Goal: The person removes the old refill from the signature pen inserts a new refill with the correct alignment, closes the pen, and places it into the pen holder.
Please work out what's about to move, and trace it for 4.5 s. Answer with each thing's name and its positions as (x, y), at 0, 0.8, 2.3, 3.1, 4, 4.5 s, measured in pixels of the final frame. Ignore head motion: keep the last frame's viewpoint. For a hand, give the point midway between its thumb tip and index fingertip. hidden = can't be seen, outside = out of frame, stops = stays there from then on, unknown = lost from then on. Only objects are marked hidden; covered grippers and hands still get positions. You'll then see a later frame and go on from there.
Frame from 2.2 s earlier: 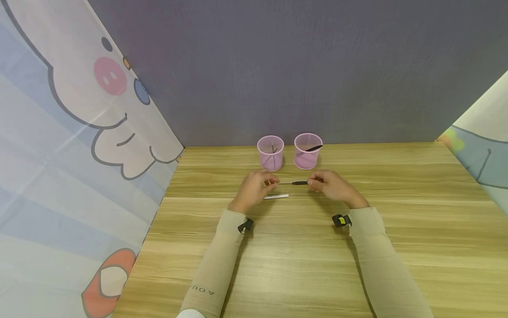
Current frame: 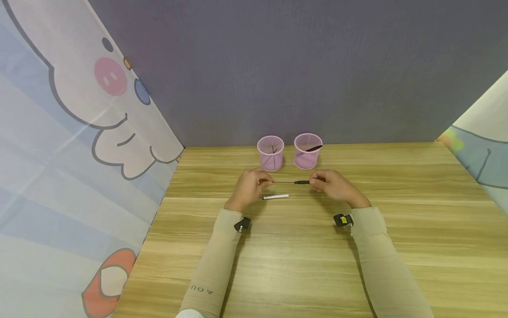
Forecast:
thin pen refill: (285, 182) (283, 181) (279, 179) (276, 181) (273, 184) (272, 185)
left hand: (272, 184) (271, 183) (267, 181) (264, 183) (262, 186) (261, 188)

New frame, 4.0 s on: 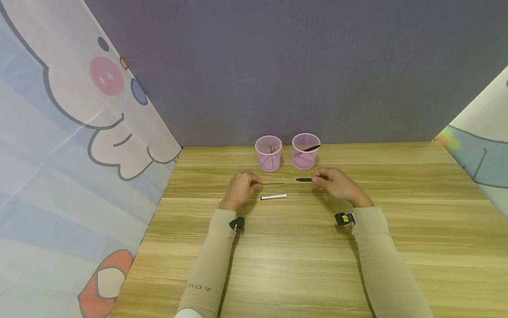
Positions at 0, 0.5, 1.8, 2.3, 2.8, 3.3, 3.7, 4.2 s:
left hand: (260, 186) (259, 188) (256, 190) (256, 190) (258, 189) (257, 178) (260, 153) (267, 144)

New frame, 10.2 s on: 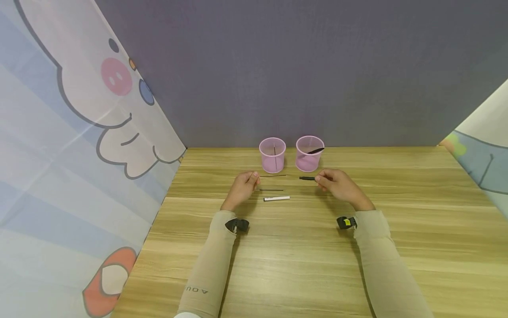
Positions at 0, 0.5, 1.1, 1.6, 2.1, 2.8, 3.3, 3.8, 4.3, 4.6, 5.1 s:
thin pen refill: (271, 176) (276, 179) (279, 179) (280, 179) (282, 180) (286, 183) stops
left hand: (257, 180) (261, 183) (263, 183) (264, 183) (267, 184) (271, 186) (275, 189) stops

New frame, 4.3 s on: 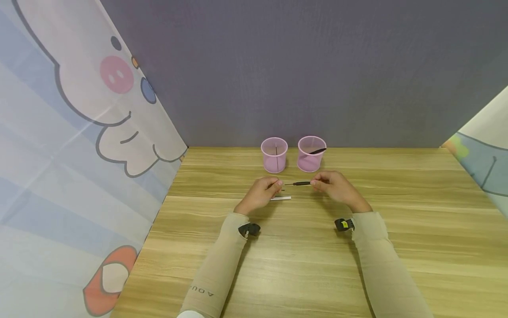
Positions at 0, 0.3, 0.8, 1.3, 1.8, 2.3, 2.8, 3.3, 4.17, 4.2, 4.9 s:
white pen barrel: (279, 199) (279, 199) (279, 199) (279, 199) (280, 196) (277, 188) (275, 185) (275, 186) (280, 186) stops
left hand: (280, 189) (281, 189) (280, 187) (273, 201) (272, 199) (270, 193) (268, 190) (268, 189) (273, 190) stops
right hand: (314, 185) (314, 184) (317, 183) (320, 182) (322, 180) (324, 179) (324, 181) (323, 182) (319, 184) stops

